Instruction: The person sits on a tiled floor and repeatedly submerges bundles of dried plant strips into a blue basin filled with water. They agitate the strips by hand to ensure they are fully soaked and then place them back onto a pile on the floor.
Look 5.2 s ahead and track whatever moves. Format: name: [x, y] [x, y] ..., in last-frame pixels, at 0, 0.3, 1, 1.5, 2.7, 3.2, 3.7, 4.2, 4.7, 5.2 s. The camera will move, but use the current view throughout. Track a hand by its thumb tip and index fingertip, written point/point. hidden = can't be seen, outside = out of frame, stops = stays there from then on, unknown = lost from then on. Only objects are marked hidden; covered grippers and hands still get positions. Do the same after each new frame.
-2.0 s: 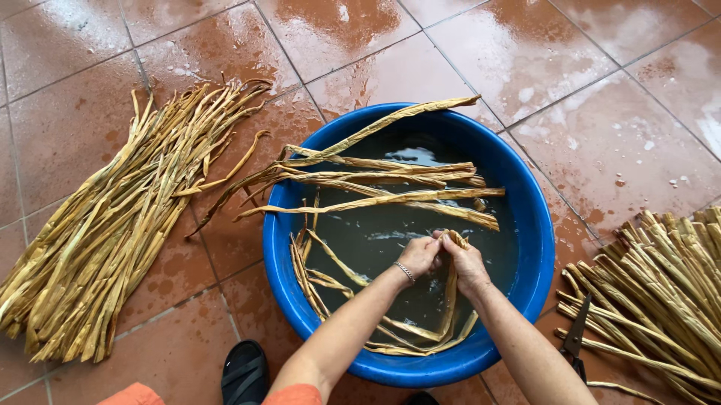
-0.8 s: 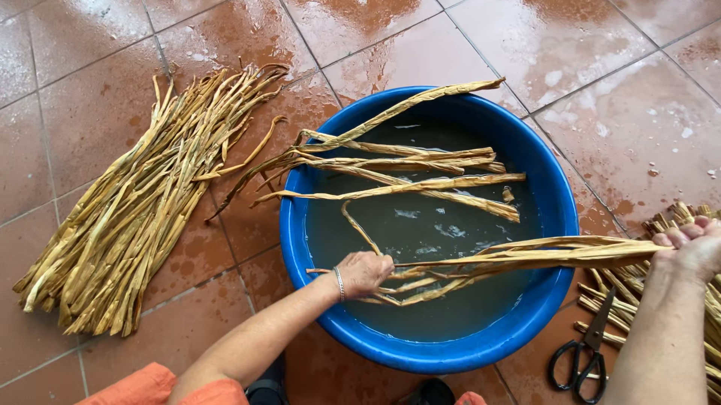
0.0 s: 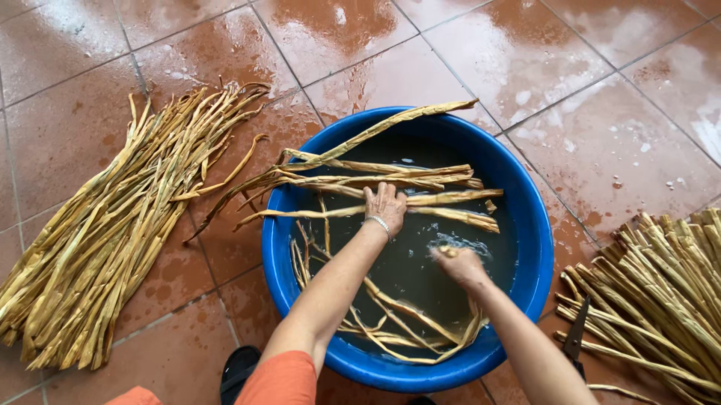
bundle of dried plant strips: [462, 335] [454, 318] [442, 322] [429, 313] [443, 283] [474, 268] [472, 264] [472, 251] [496, 253] [488, 253]
left hand: [399, 207]/[400, 199] [394, 233]/[393, 231] [435, 246]/[438, 254] [447, 256]/[443, 265] [425, 307]/[408, 242] [404, 288]/[402, 282] [377, 269]/[374, 270] [411, 273]/[407, 267] [401, 287]/[402, 296] [388, 272]/[386, 281]
right hand: [435, 254]/[444, 262] [459, 237]/[458, 235] [443, 245]/[439, 243] [453, 231]/[449, 233] [522, 198]/[518, 206] [633, 213]/[619, 219] [596, 226]/[598, 224] [430, 260]/[420, 249] [459, 257]/[461, 257] [442, 269]/[435, 239]

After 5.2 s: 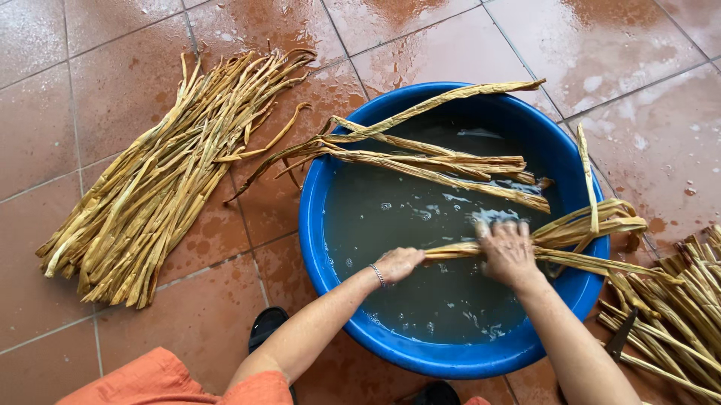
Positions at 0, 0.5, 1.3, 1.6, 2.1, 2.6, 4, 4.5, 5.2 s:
bundle of dried plant strips: [535, 245] [521, 252] [517, 250] [514, 240] [475, 240] [421, 244] [364, 283] [371, 290] [403, 284]
left hand: [423, 253]/[419, 262] [423, 234]/[421, 249] [425, 234]/[424, 243] [406, 228]/[402, 231] [339, 175]/[327, 182] [397, 243]/[411, 213] [456, 252]/[454, 257] [453, 235]/[455, 245] [462, 272]/[452, 259]
right hand: [481, 256]/[477, 225] [436, 256]/[440, 248] [434, 257]/[436, 255] [447, 252]/[441, 242] [493, 247]/[484, 236] [439, 253]/[441, 248] [493, 220]/[493, 203] [480, 221]/[471, 221] [499, 212]/[494, 217]

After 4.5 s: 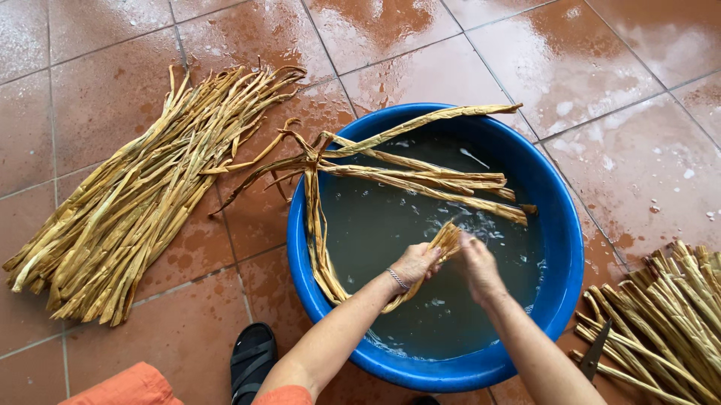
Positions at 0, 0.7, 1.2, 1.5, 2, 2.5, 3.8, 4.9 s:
bundle of dried plant strips: [360, 301] [392, 296] [428, 274] [427, 275] [427, 260] [430, 245] [493, 225] [268, 137]
left hand: [441, 248]/[443, 257] [450, 284]/[440, 271] [411, 283]/[406, 274] [397, 268]/[397, 264] [387, 260]/[389, 253] [358, 244]/[360, 232] [559, 191]/[554, 192] [208, 131]/[229, 137]
right hand: [466, 234]/[458, 234] [484, 226]/[479, 230] [528, 213]/[531, 219] [460, 252]/[469, 233] [457, 274]/[453, 261] [471, 264]/[474, 255] [581, 120]/[567, 109] [394, 125]/[398, 103]

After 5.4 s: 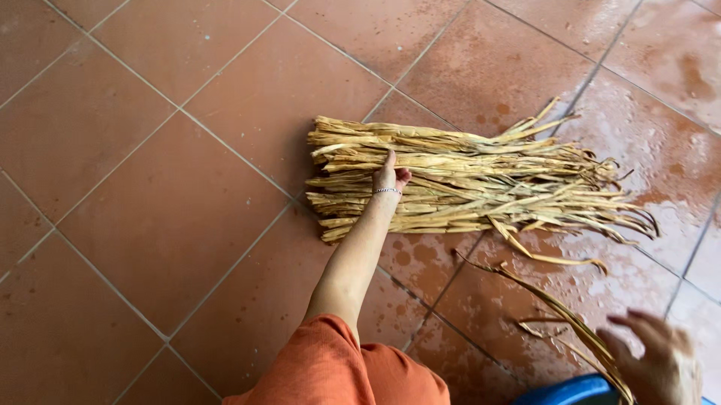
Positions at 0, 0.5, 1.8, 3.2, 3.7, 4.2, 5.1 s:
bundle of dried plant strips: [451, 166] [403, 152] hidden hidden hidden hidden hidden
left hand: [392, 149]/[399, 156] [341, 150]/[343, 156] [652, 377]/[650, 362] outside outside outside outside
right hand: [606, 336]/[620, 322] [561, 338]/[569, 329] outside outside outside outside outside

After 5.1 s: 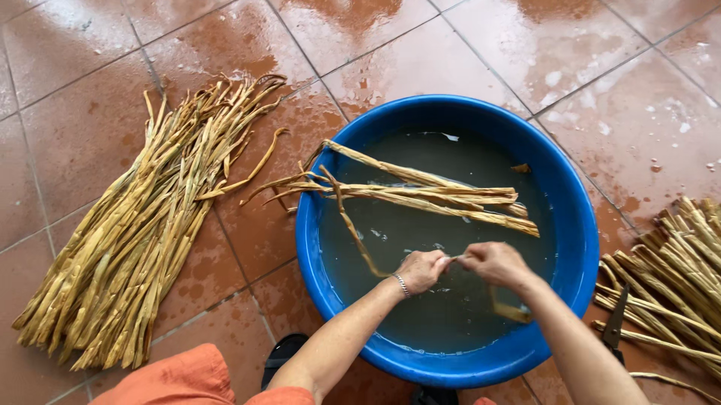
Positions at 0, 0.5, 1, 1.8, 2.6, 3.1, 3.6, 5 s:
long dried plant strips: [451, 260] [464, 249] [493, 236] [491, 254] [482, 278] [475, 274] [477, 304] [480, 253]
left hand: [443, 259]/[441, 266] [421, 260]/[418, 269] [457, 255]/[457, 268] [456, 291]/[452, 302] [419, 194]/[422, 186] [409, 257]/[410, 255] [460, 217]/[459, 222] [483, 251]/[477, 260]
right hand: [460, 260]/[467, 263] [511, 235]/[520, 234] [459, 244]/[454, 257] [501, 232]/[507, 232] [511, 211]/[505, 208] [488, 203]/[487, 200] [470, 237]/[466, 241] [523, 187]/[514, 193]

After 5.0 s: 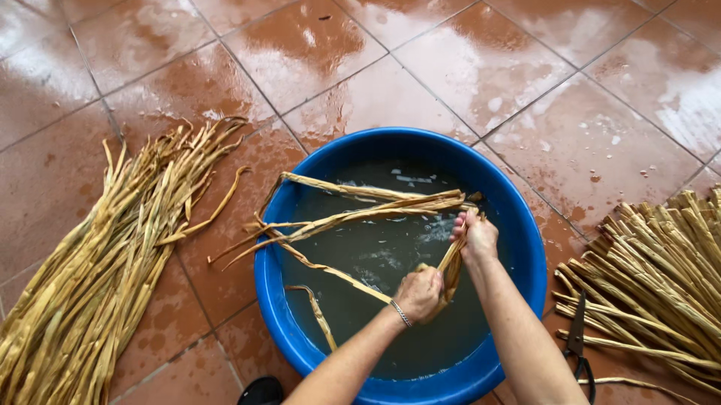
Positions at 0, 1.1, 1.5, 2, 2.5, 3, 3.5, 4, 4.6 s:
long dried plant strips: [439, 276] [486, 308] [500, 299] [441, 333] [439, 346] [425, 367] [428, 351] [429, 322] [457, 289]
left hand: [439, 274]/[436, 283] [419, 329]/[414, 325] [412, 321]/[409, 311] [362, 312]/[362, 308] [398, 232]/[395, 233] [430, 264]/[433, 270] [440, 270]/[441, 286] [442, 270]/[443, 281] [389, 312]/[387, 314]

